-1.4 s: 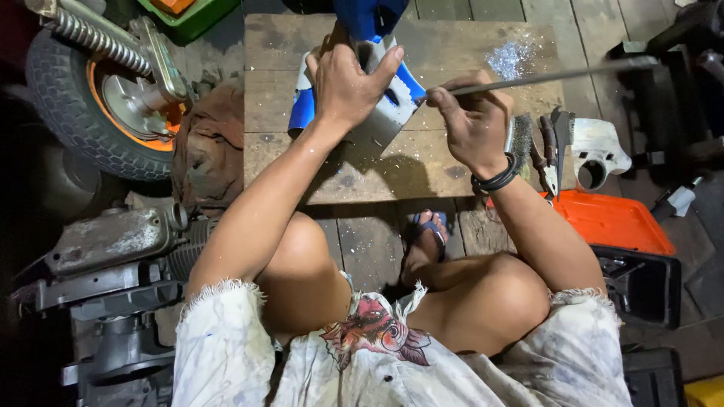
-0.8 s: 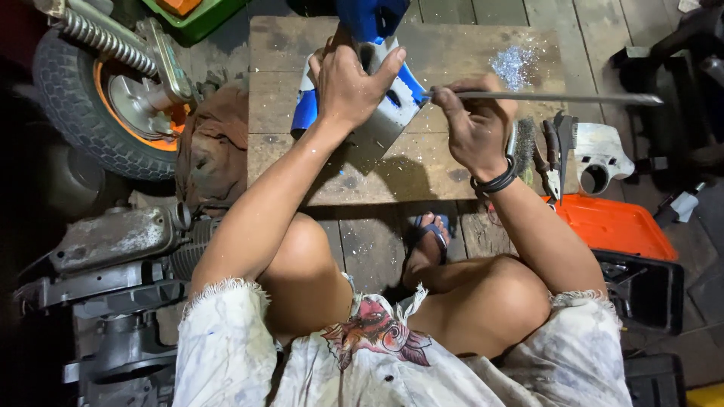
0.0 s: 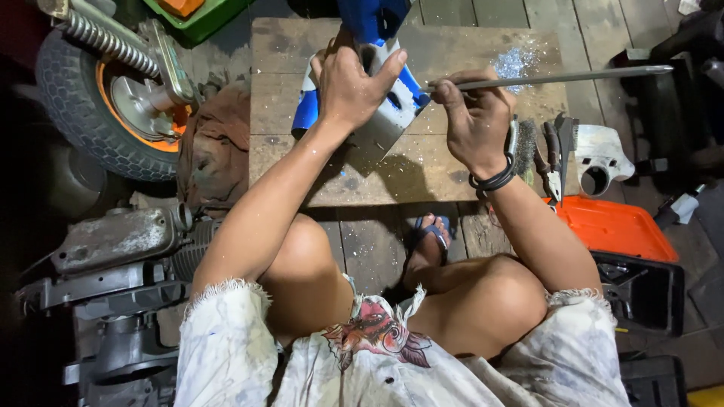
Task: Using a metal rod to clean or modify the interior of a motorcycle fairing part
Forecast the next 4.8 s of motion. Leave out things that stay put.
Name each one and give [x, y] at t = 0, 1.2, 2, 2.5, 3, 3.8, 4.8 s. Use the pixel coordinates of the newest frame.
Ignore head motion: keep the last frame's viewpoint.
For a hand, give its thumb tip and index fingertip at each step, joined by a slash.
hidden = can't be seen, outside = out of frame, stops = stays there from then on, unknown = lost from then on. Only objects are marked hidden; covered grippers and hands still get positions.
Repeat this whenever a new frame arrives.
long metal rod: [546, 79] [541, 68] [555, 73] [554, 68] [534, 61] [528, 59] [528, 69]

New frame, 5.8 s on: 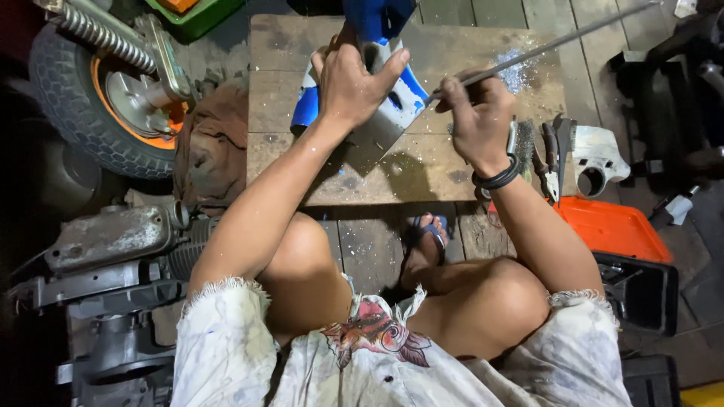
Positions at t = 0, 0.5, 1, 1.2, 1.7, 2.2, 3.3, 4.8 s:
long metal rod: [543, 49] [553, 58] [562, 59] [566, 61] [562, 70] [530, 68] [554, 92] [547, 96]

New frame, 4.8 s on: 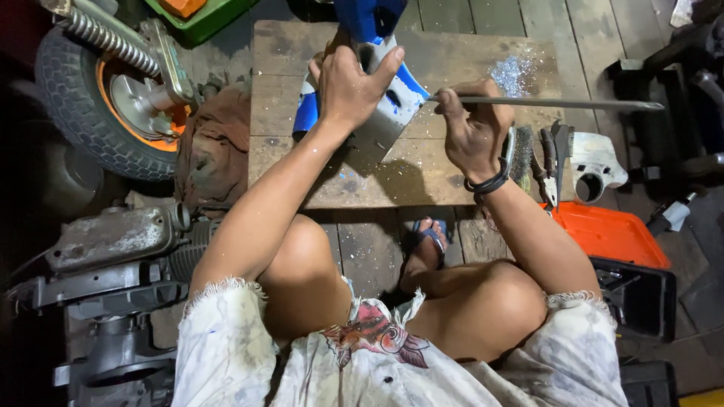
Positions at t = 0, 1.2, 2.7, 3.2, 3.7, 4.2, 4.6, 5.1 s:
long metal rod: [545, 103] [538, 95] [530, 108] [531, 115] [530, 108] [535, 101] [538, 100] [542, 96]
right hand: [447, 91]/[453, 94] [444, 91]/[445, 94] [441, 98]/[438, 100] [442, 98]/[449, 103] [445, 90]/[447, 96] [447, 82]/[450, 91] stops

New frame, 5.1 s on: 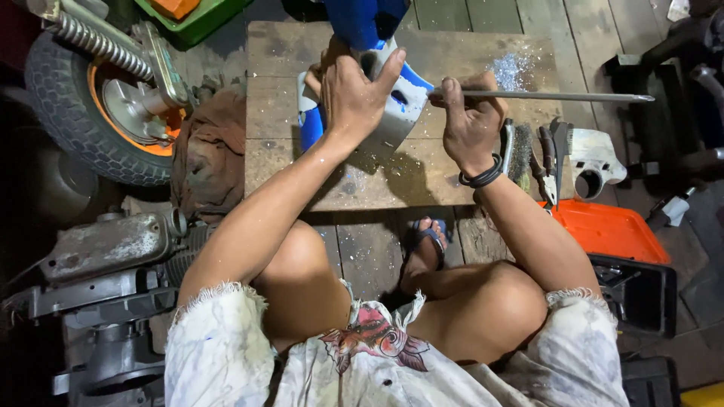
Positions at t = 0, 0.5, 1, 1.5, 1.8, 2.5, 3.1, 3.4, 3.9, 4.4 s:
long metal rod: [541, 96] [545, 80] [557, 70] [514, 59] [522, 112] [534, 104] [519, 55] [465, 48] [433, 81] [378, 122]
left hand: [401, 54]/[366, 89] [399, 56]/[362, 91] [388, 61]/[351, 80] [407, 74]/[365, 94] [400, 68]/[368, 85] [409, 100]/[362, 73] [390, 74]/[353, 90] [403, 89]/[359, 86] [387, 80]/[357, 95] [385, 68]/[357, 82]
right hand: [450, 80]/[452, 90] [456, 71]/[456, 76] [457, 79]/[462, 85] [433, 89]/[443, 94] [427, 98]/[433, 95] [444, 88]/[443, 87] [471, 98]/[444, 91] [458, 98]/[435, 87] [459, 112]/[434, 119] [417, 134]/[401, 95]

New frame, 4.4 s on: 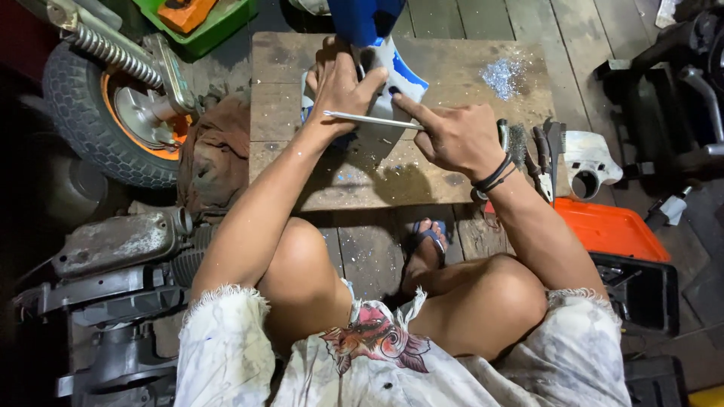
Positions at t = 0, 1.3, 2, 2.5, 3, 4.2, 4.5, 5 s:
blue and grey motorcycle fairing part: [374, 64] [391, 84] [384, 78] [378, 79] [377, 81] [372, 79] stops
long metal rod: [377, 121] [483, 144] [473, 131] [477, 130] [481, 123] [459, 133] [448, 143] [447, 141]
left hand: [382, 69]/[356, 84] [413, 84]/[384, 93] [406, 74]/[371, 102] [401, 76]/[376, 95] [400, 75]/[378, 95] [398, 72]/[373, 93] [395, 73]/[365, 95] [396, 73]/[366, 98]
right hand: [414, 132]/[397, 95] [440, 97]/[450, 99] [431, 96]/[438, 92] [429, 96]/[436, 93] [431, 87]/[442, 99] [418, 99]/[426, 97] [413, 104]/[417, 99] [413, 102]/[417, 98]

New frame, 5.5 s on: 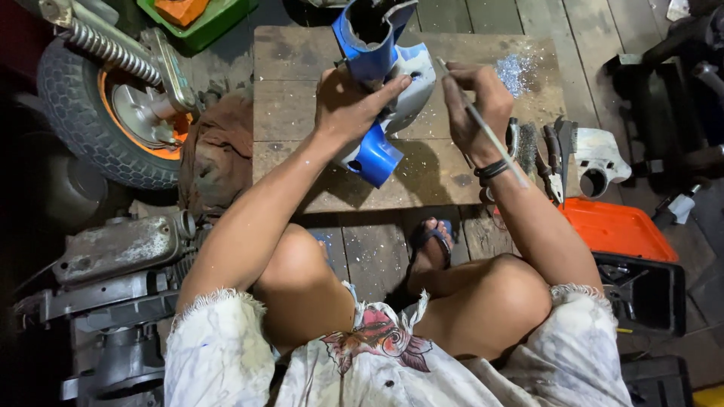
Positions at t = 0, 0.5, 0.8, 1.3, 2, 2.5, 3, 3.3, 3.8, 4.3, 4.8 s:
blue and grey motorcycle fairing part: [379, 80] [380, 81] [379, 82] [380, 84] [368, 86] [370, 86] [371, 86] [368, 86] [374, 89] [378, 90] [356, 80]
long metal rod: [484, 125] [473, 149] [473, 146] [471, 146] [496, 125] [501, 119] [501, 111] [490, 113] [506, 120] [509, 125] [502, 131]
left hand: [405, 77]/[382, 99] [406, 78]/[381, 97] [405, 81]/[385, 97] [407, 83]/[377, 105] [395, 87]/[389, 51] [399, 85]/[396, 71] [398, 85]/[377, 77] [393, 93]/[396, 77] [396, 95]/[401, 89] [395, 99]/[395, 87] [373, 87]/[358, 83]
right hand: [450, 77]/[455, 78] [437, 95]/[449, 98] [443, 88]/[450, 94] [440, 89]/[446, 91] [441, 100]/[447, 94] [442, 96]/[448, 89] [446, 91]/[449, 89] [437, 93]/[439, 89] [447, 92]/[460, 95] [465, 76]/[466, 78] [472, 88]/[457, 100]

